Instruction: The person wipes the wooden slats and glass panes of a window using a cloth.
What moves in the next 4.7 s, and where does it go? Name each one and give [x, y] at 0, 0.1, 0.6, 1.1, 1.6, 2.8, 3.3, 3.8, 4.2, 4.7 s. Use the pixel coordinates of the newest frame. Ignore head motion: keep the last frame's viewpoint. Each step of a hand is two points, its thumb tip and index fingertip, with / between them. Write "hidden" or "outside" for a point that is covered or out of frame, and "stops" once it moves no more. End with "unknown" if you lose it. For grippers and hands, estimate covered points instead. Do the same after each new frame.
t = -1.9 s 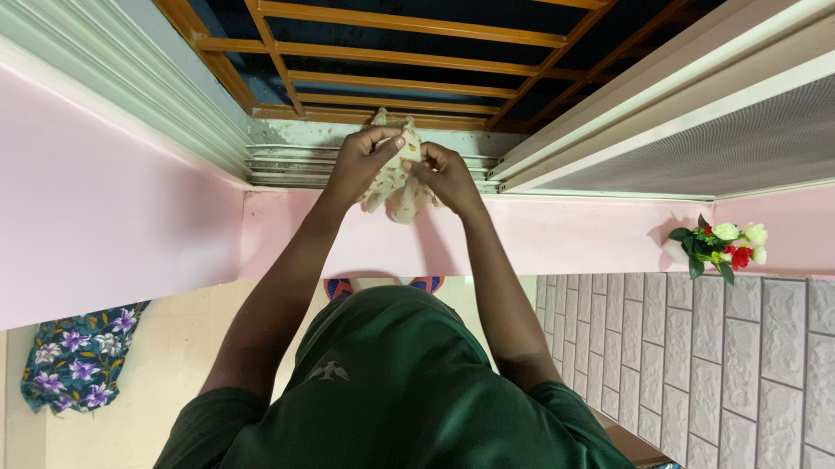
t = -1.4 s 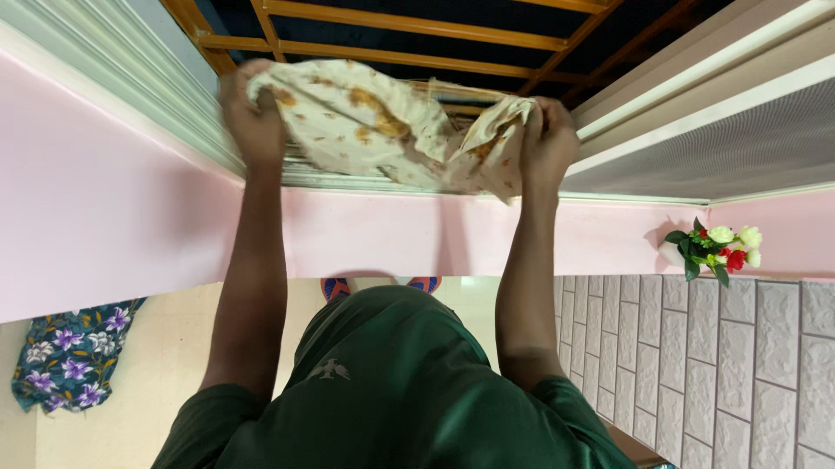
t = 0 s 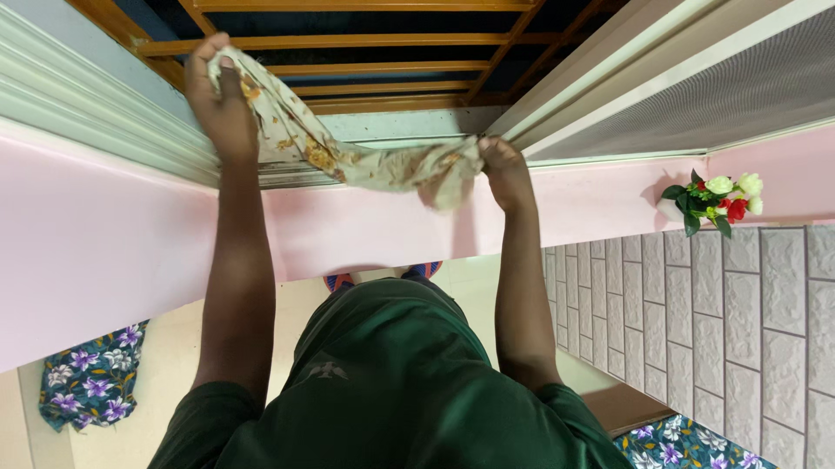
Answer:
cream floral cloth: [342, 159] [333, 154] [356, 149] [398, 176] [403, 185] [405, 171] [410, 181] [360, 168] [420, 170] [477, 178]
left hand: [221, 53]/[220, 41] [206, 53]/[206, 34] [198, 90]/[159, 62] [381, 164]/[377, 158] [392, 180]/[389, 174] [397, 156]/[384, 157] [414, 165]/[400, 164] [416, 162]/[411, 134] [401, 163]/[414, 135] [454, 211]/[454, 179]
right hand: [481, 143]/[477, 151] [481, 131]/[475, 141] [488, 108]/[489, 125] [425, 154]/[422, 156] [435, 188]/[441, 182] [450, 131]/[433, 150] [449, 129]/[462, 165] [420, 159]/[410, 157] [463, 164]/[459, 162] [533, 121]/[522, 128]

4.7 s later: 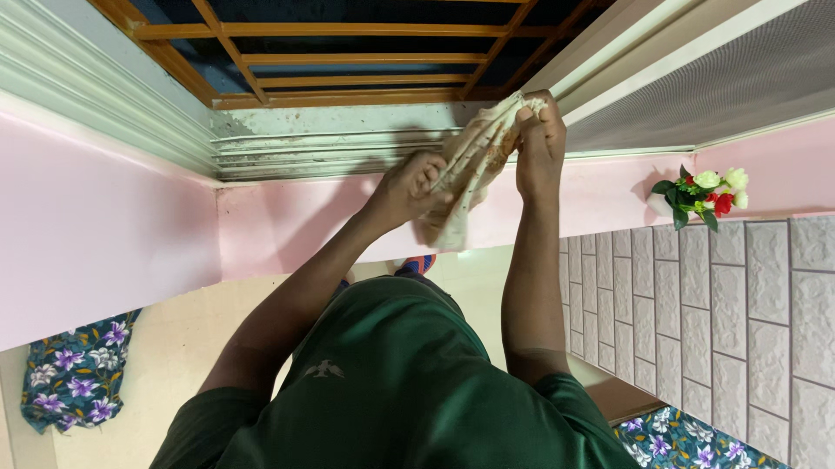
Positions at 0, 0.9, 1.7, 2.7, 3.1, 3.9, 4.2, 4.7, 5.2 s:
cream floral cloth: [470, 167] [485, 147] [488, 158] [382, 139] [386, 151] [370, 153] [354, 128] [368, 118] [363, 117]
left hand: [447, 201]/[447, 168] [459, 174]/[466, 150] [443, 185]/[446, 175] [295, 174]/[269, 169] [296, 168]/[285, 156] [278, 170]/[271, 152] [242, 114]/[216, 101] [226, 108]/[222, 106] [316, 125]/[316, 119]
right hand: [525, 109]/[514, 116] [552, 110]/[541, 100] [558, 117]/[551, 112] [520, 98]/[511, 110] [522, 115]/[515, 119] [496, 93]/[490, 103] [492, 97]/[484, 104] [502, 92]/[494, 98] [418, 102]/[414, 99]

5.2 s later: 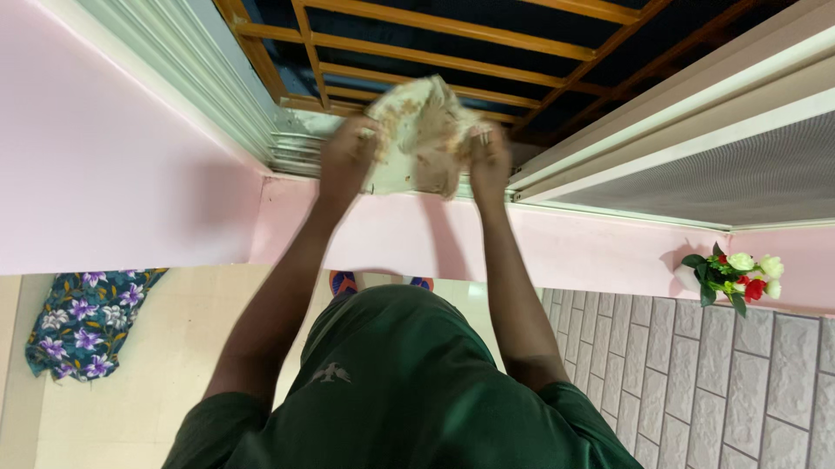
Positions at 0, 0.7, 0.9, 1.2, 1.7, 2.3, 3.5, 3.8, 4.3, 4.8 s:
cream floral cloth: [420, 135] [437, 177] [443, 177] [429, 178] [422, 156] [414, 125] outside outside outside outside
left hand: [378, 135]/[378, 130] [406, 190]/[413, 154] [400, 178]/[398, 169] [389, 157]/[359, 119] [386, 163]/[393, 125] [375, 80]/[369, 69] outside outside outside [489, 28]/outside
right hand: [473, 131]/[470, 127] [487, 155]/[480, 148] [498, 161]/[498, 150] [452, 165]/[469, 142] [446, 183]/[463, 125] [484, 112]/[488, 101] outside outside outside [533, 36]/outside

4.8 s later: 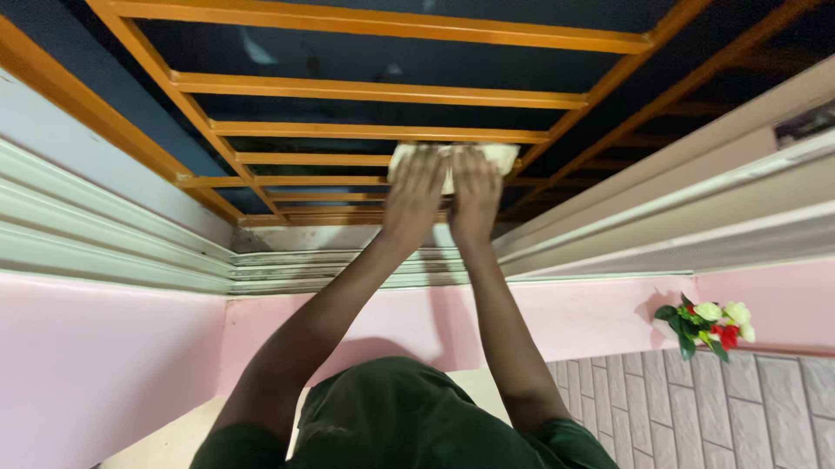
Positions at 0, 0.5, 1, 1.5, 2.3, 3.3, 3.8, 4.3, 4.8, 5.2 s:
cream floral cloth: [450, 165] [376, 174] [391, 185] [411, 190] [463, 190] [454, 198] [336, 210] [212, 179] [257, 164] [235, 128]
left hand: [430, 191]/[440, 158] [363, 184]/[367, 165] [378, 197]/[379, 168] [391, 207]/[407, 189] [453, 202]/[464, 175] [441, 208]/[447, 183] [319, 224]/[333, 198] [205, 207]/[160, 166] [249, 166]/[238, 136] [224, 134]/[205, 87]
right hand: [471, 189]/[457, 150] [392, 183]/[385, 154] [409, 195]/[396, 161] [407, 205]/[411, 182] [469, 199]/[472, 171] [471, 209]/[456, 185] [363, 230]/[343, 194] [278, 215]/[238, 196] [286, 201]/[252, 166] [256, 179]/[227, 139]

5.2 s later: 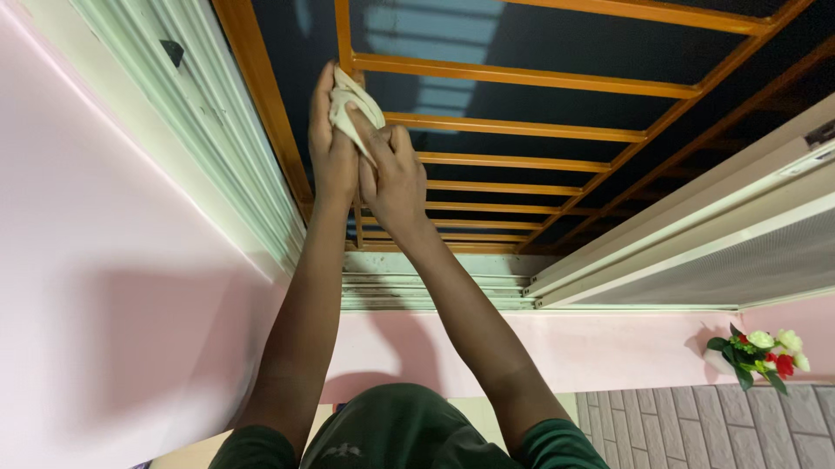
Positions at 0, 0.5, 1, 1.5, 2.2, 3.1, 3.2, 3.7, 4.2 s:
cream floral cloth: [355, 112] [361, 150] [364, 183] [430, 89] [646, 106] [440, 97] [485, 106] [564, 146] [402, 140]
left hand: [341, 119]/[332, 77] [353, 148]/[343, 122] [348, 190]/[346, 159] [409, 121]/[418, 75] [607, 132]/[623, 101] [424, 128]/[426, 88] [474, 120]/[477, 86] [540, 165]/[572, 139] [386, 166]/[396, 124]
right hand: [367, 159]/[356, 119] [378, 182]/[364, 149] [378, 206]/[364, 174] [463, 131]/[447, 106] [632, 124]/[674, 83] [483, 130]/[468, 92] [526, 139]/[518, 101] [585, 170]/[591, 154] [427, 160]/[406, 124]

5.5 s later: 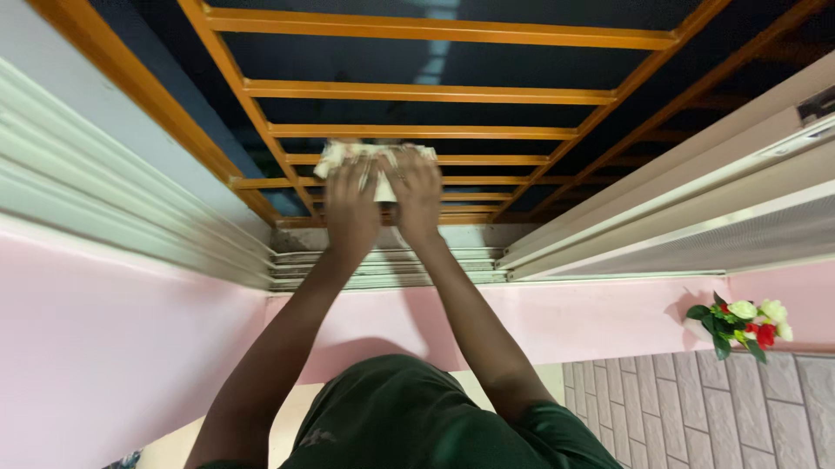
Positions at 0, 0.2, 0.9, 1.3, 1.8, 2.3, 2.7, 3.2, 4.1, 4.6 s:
cream floral cloth: [378, 165] [480, 162] [320, 179] [431, 179] [421, 190] [287, 203] [273, 156] [244, 88] [255, 124] [260, 146]
left hand: [367, 195]/[374, 160] [466, 185]/[479, 158] [312, 214]/[319, 183] [410, 203]/[426, 171] [398, 201]/[416, 175] [278, 221]/[278, 179] [256, 175]/[233, 118] [240, 114]/[187, 56] [255, 131]/[229, 86] [259, 148]/[226, 106]
right hand: [409, 186]/[380, 153] [493, 187]/[485, 151] [346, 212]/[326, 173] [458, 201]/[436, 167] [435, 218]/[429, 175] [320, 224]/[295, 178] [307, 181]/[268, 145] [297, 130]/[249, 87] [277, 163]/[284, 108] [283, 181]/[262, 135]

